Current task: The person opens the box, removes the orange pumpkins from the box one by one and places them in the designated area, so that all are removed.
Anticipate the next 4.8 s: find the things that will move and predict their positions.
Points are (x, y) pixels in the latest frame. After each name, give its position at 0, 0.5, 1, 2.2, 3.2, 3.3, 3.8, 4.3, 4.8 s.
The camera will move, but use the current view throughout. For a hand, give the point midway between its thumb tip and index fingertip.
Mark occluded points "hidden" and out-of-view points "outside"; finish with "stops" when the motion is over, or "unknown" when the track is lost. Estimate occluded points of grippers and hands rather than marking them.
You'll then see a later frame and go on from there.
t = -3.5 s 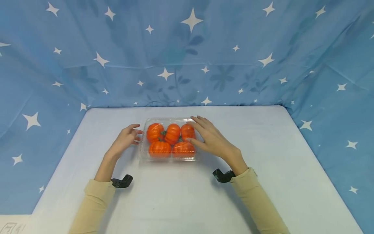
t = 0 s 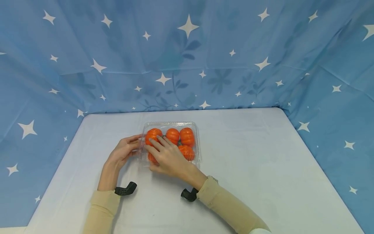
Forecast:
right hand: (150, 155) (156, 157) (165, 156) (182, 156) (196, 148) (196, 148) (197, 149) (199, 146) (199, 133)

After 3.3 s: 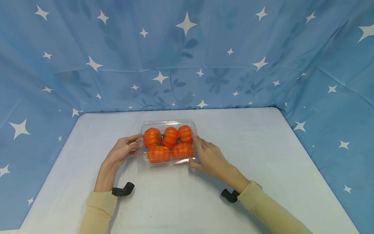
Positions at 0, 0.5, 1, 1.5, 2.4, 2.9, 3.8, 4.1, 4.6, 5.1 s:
right hand: (194, 148) (196, 149) (197, 146) (197, 133) (196, 112) (195, 112) (194, 115) (194, 121) (193, 124) (194, 125)

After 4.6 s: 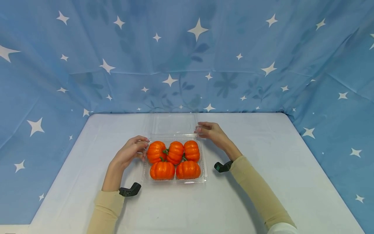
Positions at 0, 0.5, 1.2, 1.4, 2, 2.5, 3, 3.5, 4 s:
right hand: (201, 127) (202, 128) (204, 134) (203, 137) (194, 147) (192, 152) (192, 153) (193, 151) (195, 150)

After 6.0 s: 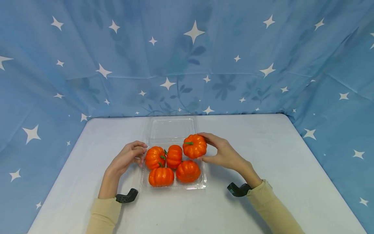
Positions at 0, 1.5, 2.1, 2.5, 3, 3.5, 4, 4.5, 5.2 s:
small orange pumpkin: (195, 146) (206, 134) (213, 132) (217, 133) stops
right hand: (201, 147) (213, 136) (220, 134) (224, 135) (225, 137) (226, 137) (227, 136) (226, 133) (221, 132)

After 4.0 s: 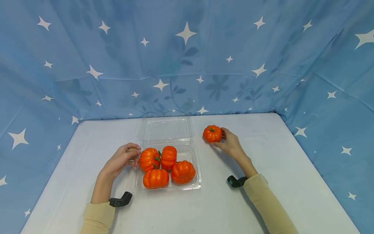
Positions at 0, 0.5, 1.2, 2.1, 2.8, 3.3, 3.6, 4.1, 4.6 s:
right hand: (221, 136) (220, 133) (215, 132) (191, 150) (184, 164) (182, 174) (183, 176) (184, 175) (186, 174)

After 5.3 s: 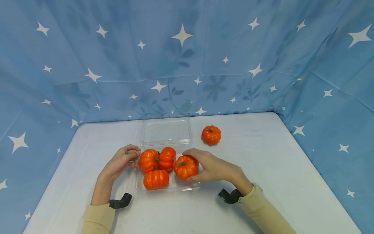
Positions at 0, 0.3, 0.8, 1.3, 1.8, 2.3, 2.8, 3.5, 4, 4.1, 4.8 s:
small orange pumpkin: (186, 168) (187, 164) (192, 155) (202, 144) (213, 132) (221, 127) (228, 125) (232, 128) (232, 131) stops
right hand: (188, 169) (189, 165) (196, 156) (205, 145) (217, 134) (225, 127) (232, 124) (237, 127) (237, 131) stops

